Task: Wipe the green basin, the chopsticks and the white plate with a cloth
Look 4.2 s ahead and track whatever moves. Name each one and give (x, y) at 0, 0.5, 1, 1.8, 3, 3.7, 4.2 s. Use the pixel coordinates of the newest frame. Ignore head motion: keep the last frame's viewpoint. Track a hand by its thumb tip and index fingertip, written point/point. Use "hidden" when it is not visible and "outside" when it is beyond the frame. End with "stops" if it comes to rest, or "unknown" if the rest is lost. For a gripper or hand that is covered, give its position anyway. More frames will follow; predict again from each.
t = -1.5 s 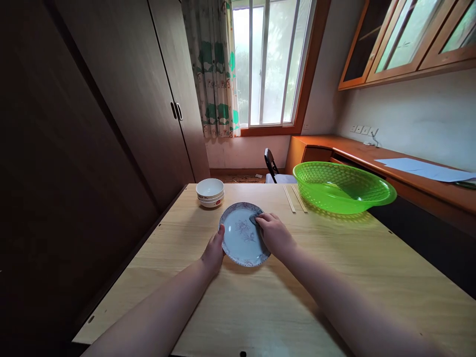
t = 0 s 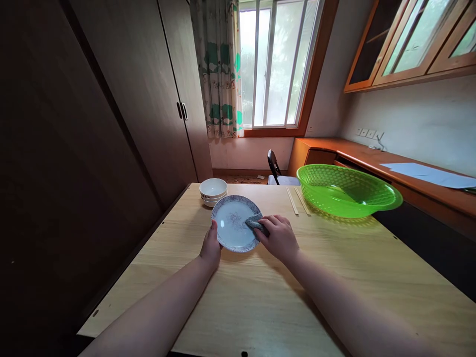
white plate with patterned rim: (237, 223) (235, 221) (236, 222) (242, 228) (254, 210) (242, 215) (237, 215)
gray-blue cloth: (255, 224) (250, 227) (253, 230) (255, 234) (265, 222) (260, 222) (266, 216)
left hand: (213, 218)/(226, 215) (210, 217)/(221, 213) (215, 218)/(224, 215) (221, 221)/(230, 217) (236, 228)/(222, 205) (237, 236)/(247, 235) (236, 230)/(233, 232)
right hand: (256, 228)/(257, 223) (258, 226)/(256, 226) (257, 225)/(260, 226) (256, 227)/(257, 231) (266, 215)/(265, 221) (264, 214)/(258, 226) (272, 212)/(268, 220)

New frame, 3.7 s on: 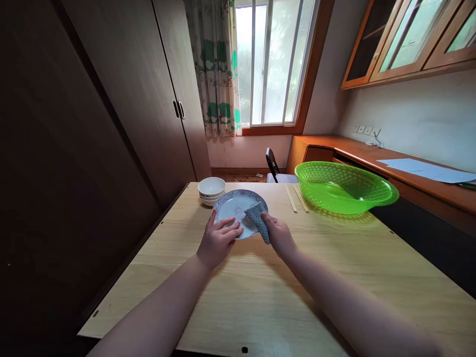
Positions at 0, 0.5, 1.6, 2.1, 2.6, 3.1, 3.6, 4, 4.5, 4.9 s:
white plate with patterned rim: (241, 213) (236, 213) (253, 265) (255, 270) (252, 265) (251, 253) (251, 252) (243, 236) (239, 231) (237, 224)
gray-blue cloth: (258, 219) (264, 213) (250, 235) (251, 237) (245, 232) (250, 223) (251, 223) (270, 216) (262, 227) (259, 229)
left hand: (236, 234)/(246, 232) (235, 228)/(232, 230) (245, 233)/(241, 221) (244, 231)/(250, 232) (240, 226)/(247, 230) (242, 232)/(244, 229) (242, 232)/(242, 227) (225, 220)/(231, 221) (220, 218)/(228, 215) (229, 223)/(230, 214)
right hand: (262, 212)/(257, 224) (270, 210)/(267, 218) (251, 226)/(254, 231) (253, 227)/(255, 224) (247, 235)/(241, 225) (255, 221)/(252, 217) (255, 229)/(254, 223) (274, 207)/(270, 212) (260, 216)/(257, 227) (258, 217)/(256, 232)

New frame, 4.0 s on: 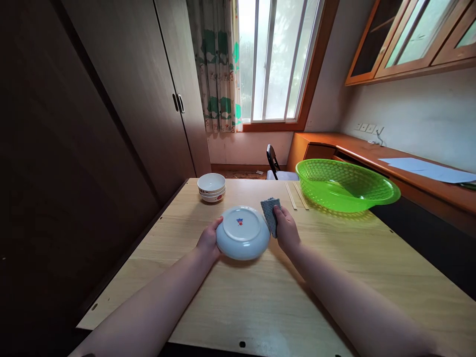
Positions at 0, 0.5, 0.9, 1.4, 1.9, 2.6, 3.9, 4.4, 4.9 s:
white plate with patterned rim: (242, 233) (238, 228) (236, 220) (235, 222) (236, 222) (236, 224) (236, 225) (235, 223) (231, 221)
gray-blue cloth: (270, 213) (261, 224) (259, 226) (258, 228) (259, 229) (260, 230) (254, 224) (254, 223) (250, 228)
right hand: (274, 204)/(270, 209) (259, 213)/(256, 224) (258, 214)/(255, 228) (259, 218)/(261, 219) (257, 218)/(260, 219) (263, 216)/(260, 219) (254, 226)/(256, 222) (253, 230)/(252, 220) (253, 227)/(250, 224)

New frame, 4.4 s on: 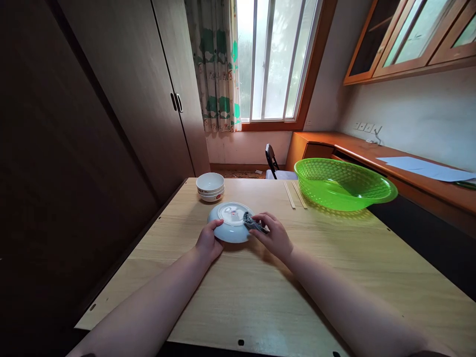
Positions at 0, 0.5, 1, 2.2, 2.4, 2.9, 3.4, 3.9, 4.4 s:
white plate with patterned rim: (233, 222) (229, 220) (228, 220) (222, 217) (223, 218) (222, 218) (226, 219) (231, 221) (233, 221)
gray-blue cloth: (252, 222) (248, 227) (246, 234) (249, 230) (248, 233) (253, 239) (262, 225) (262, 228) (257, 227)
left hand: (224, 220)/(227, 212) (221, 218)/(222, 211) (221, 218)/(222, 210) (214, 215)/(210, 209) (214, 216)/(211, 209) (214, 215)/(210, 209) (218, 218)/(216, 211) (222, 219)/(222, 212) (227, 221)/(228, 211)
right hand: (251, 229)/(250, 219) (251, 226)/(248, 223) (250, 229)/(250, 223) (254, 234)/(253, 235) (249, 240)/(253, 242) (253, 235)/(257, 233) (264, 219)/(259, 216) (261, 210)/(260, 217) (255, 217)/(258, 219)

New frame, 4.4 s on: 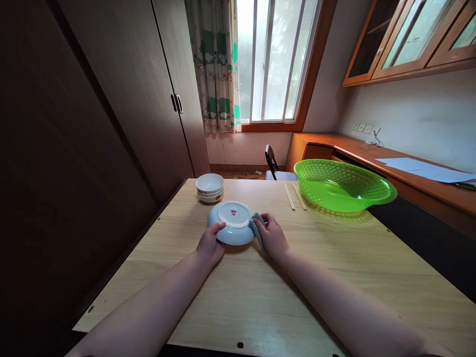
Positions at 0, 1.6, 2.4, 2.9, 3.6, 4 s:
gray-blue cloth: (257, 228) (255, 236) hidden hidden (266, 225) (261, 229)

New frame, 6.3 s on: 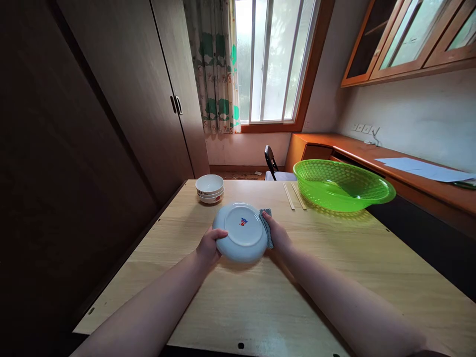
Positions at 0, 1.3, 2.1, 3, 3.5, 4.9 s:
gray-blue cloth: (266, 226) (264, 225) (260, 217) (261, 218) (256, 214) (260, 219)
left hand: (228, 233)/(234, 218) (226, 231)/(232, 221) (221, 224)/(227, 215) (227, 231)/(233, 221) (224, 228)/(232, 217) (224, 228)/(231, 218)
right hand: (263, 211)/(256, 217) (263, 211)/(267, 212) (262, 214)/(264, 216) stops

